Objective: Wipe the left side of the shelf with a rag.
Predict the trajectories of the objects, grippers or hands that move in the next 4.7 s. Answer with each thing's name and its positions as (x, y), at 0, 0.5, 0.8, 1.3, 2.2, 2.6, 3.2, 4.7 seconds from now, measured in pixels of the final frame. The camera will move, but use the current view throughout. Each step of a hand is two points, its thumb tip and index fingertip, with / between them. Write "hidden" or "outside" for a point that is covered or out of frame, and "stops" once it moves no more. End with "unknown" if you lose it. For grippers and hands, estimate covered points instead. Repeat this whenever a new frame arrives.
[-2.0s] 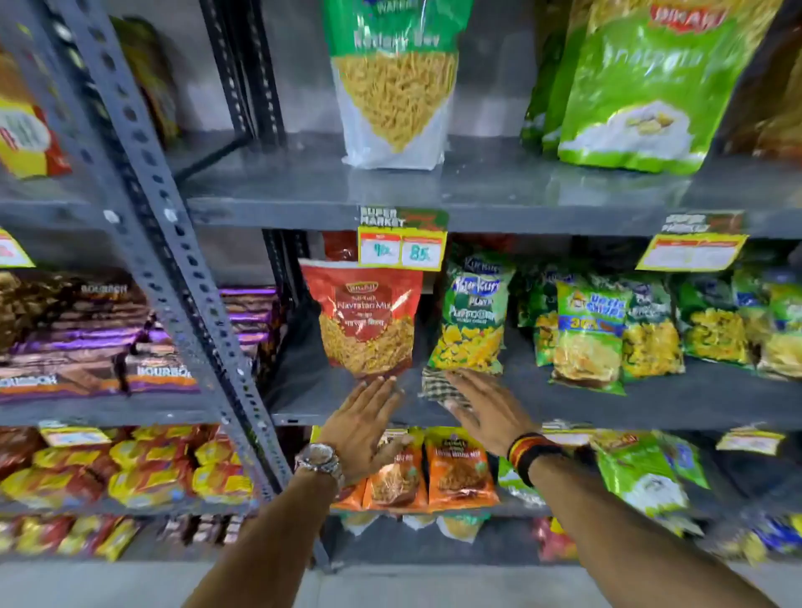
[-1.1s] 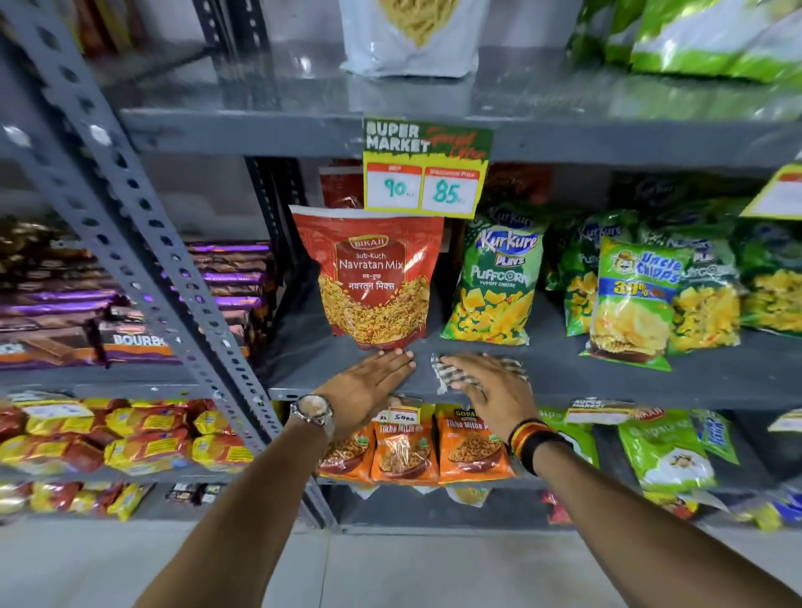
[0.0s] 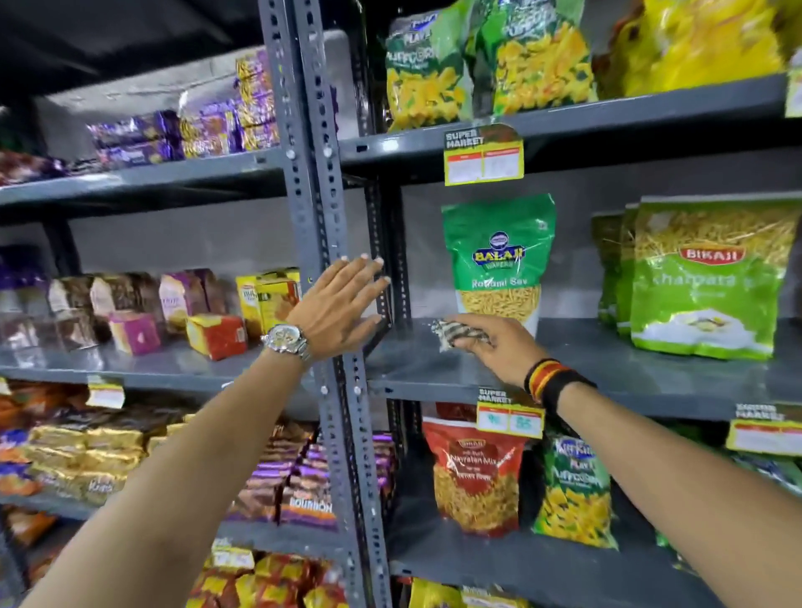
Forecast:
checkered cloth rag: (456, 333) (398, 306) (407, 319) (391, 349) (391, 371) (406, 365) (403, 314) (469, 382)
left hand: (377, 315)/(381, 277) (371, 297)/(385, 263) (371, 297)/(385, 262) (371, 297)/(386, 262) (371, 297)/(387, 263) (371, 299)/(385, 268) (374, 293)/(388, 260) (384, 316)/(381, 288)
right hand: (460, 343)/(448, 320) (400, 315)/(394, 304) (405, 323)/(403, 323) (391, 353)/(379, 343) (397, 376)/(382, 366) (413, 372)/(398, 359) (405, 316)/(396, 307) (474, 385)/(455, 369)

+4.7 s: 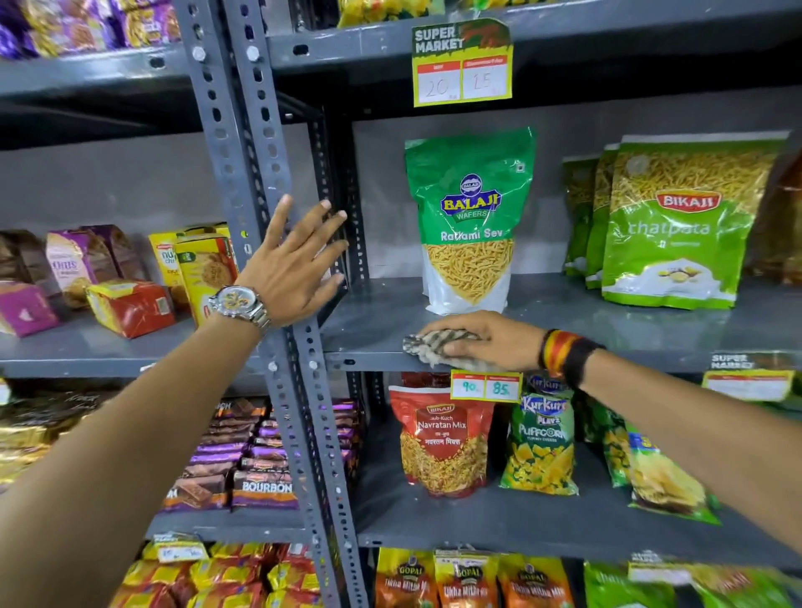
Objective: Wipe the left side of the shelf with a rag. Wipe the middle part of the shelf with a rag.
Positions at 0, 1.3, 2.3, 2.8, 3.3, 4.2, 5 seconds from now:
checkered cloth rag: (441, 347) (483, 317) (588, 308) (615, 303) (526, 268) (572, 295) (543, 335)
left hand: (341, 275)/(335, 241) (428, 356)/(415, 317) (495, 357)/(481, 319) (508, 360)/(501, 322) (511, 359)/(509, 317) (507, 360)/(500, 321) (494, 358)/(482, 323)
right hand: (447, 351)/(425, 334) (484, 318)/(469, 301) (590, 309)/(571, 298) (618, 301)/(596, 286) (524, 266)/(517, 260) (568, 294)/(549, 284) (558, 340)/(533, 326)

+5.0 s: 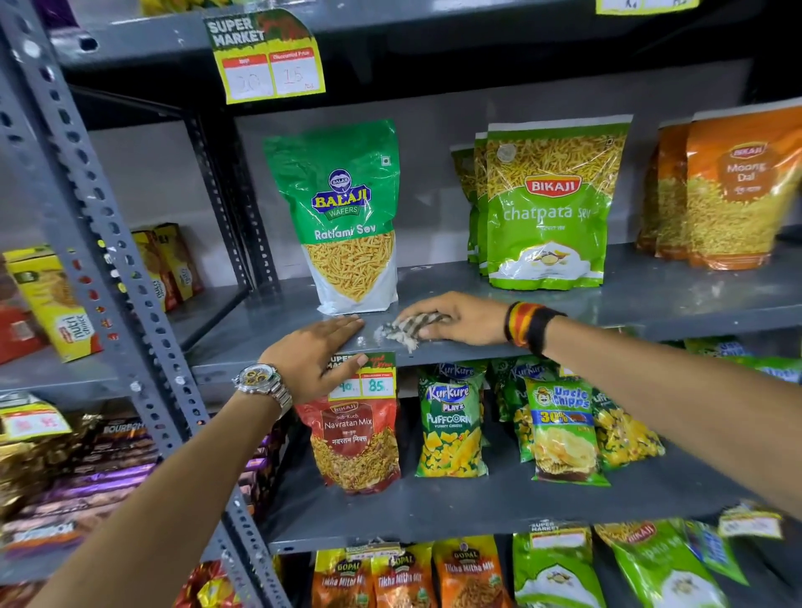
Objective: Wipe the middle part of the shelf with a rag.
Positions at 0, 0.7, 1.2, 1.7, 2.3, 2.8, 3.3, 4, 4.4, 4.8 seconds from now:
checkered cloth rag: (411, 328) (522, 276) (474, 296) (515, 297) (587, 277) (579, 287) (621, 284) (670, 319) (706, 255) (618, 242)
left hand: (362, 356)/(361, 320) (394, 356)/(384, 318) (431, 349)/(431, 307) (432, 351)/(431, 308) (538, 340)/(505, 302) (534, 342)/(511, 302) (536, 342)/(511, 302) (555, 340)/(515, 304) (621, 339)/(598, 294) (627, 330)/(612, 288)
right hand: (424, 332)/(403, 319) (520, 270)/(500, 253) (480, 303)/(465, 290) (529, 301)/(509, 287) (582, 273)/(560, 258) (584, 294)/(564, 278) (627, 288)/(605, 274) (675, 317)/(641, 299) (701, 249)/(681, 236) (616, 242)/(602, 231)

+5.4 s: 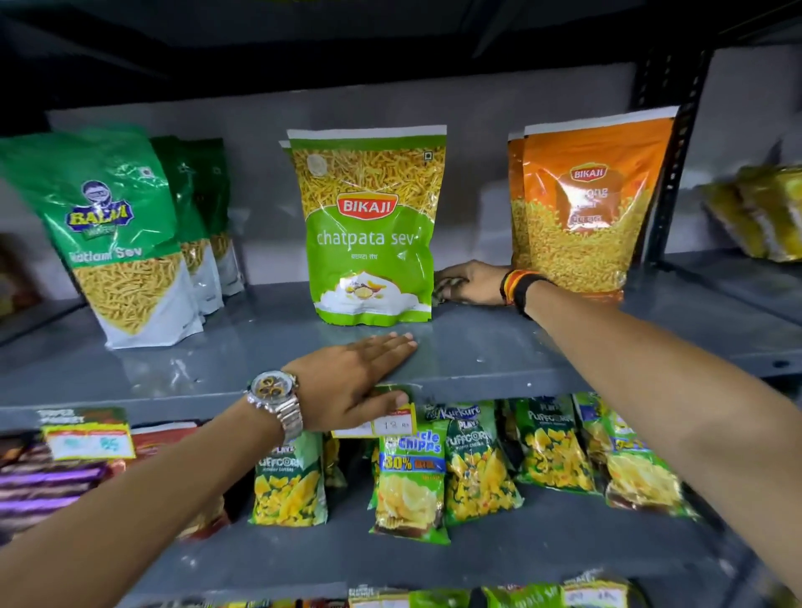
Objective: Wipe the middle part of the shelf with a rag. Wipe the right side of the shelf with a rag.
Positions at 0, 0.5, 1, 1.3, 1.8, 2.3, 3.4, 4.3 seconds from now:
checkered cloth rag: (447, 287) (494, 298) (483, 333) (426, 315) (407, 313) (432, 317) (542, 287) (612, 329)
left hand: (401, 393)/(410, 336) (400, 392)/(409, 335) (342, 391)/(345, 339) (343, 393)/(344, 340) (342, 391)/(344, 340) (343, 393)/(345, 341) (457, 372)/(450, 332) (462, 372)/(454, 334)
right hand: (448, 294)/(433, 286) (490, 292)/(471, 276) (485, 334)/(461, 316) (431, 312)/(417, 297) (409, 316)/(400, 297) (434, 333)/(426, 315) (535, 284)/(519, 262) (623, 340)/(597, 314)

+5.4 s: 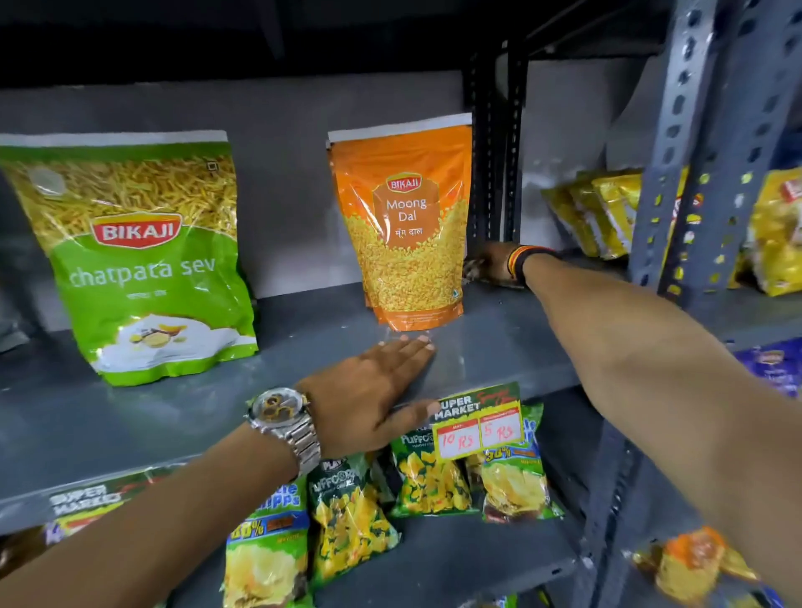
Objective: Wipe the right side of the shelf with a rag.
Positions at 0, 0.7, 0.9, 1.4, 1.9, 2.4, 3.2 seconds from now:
checkered cloth rag: (480, 271) (499, 318) (523, 306) (525, 355) (460, 359) (428, 332) (468, 550)
left hand: (434, 404)/(430, 337) (436, 405)/(436, 342) (418, 412)/(402, 345) (342, 431)/(332, 360) (342, 431)/(332, 360) (333, 435)/(318, 356) (374, 590)/(359, 492)
right hand: (477, 269)/(472, 262) (509, 324)/(494, 310) (519, 298)/(505, 283) (516, 349)/(484, 329) (465, 357)/(437, 334) (434, 333)/(408, 307) (479, 551)/(448, 508)

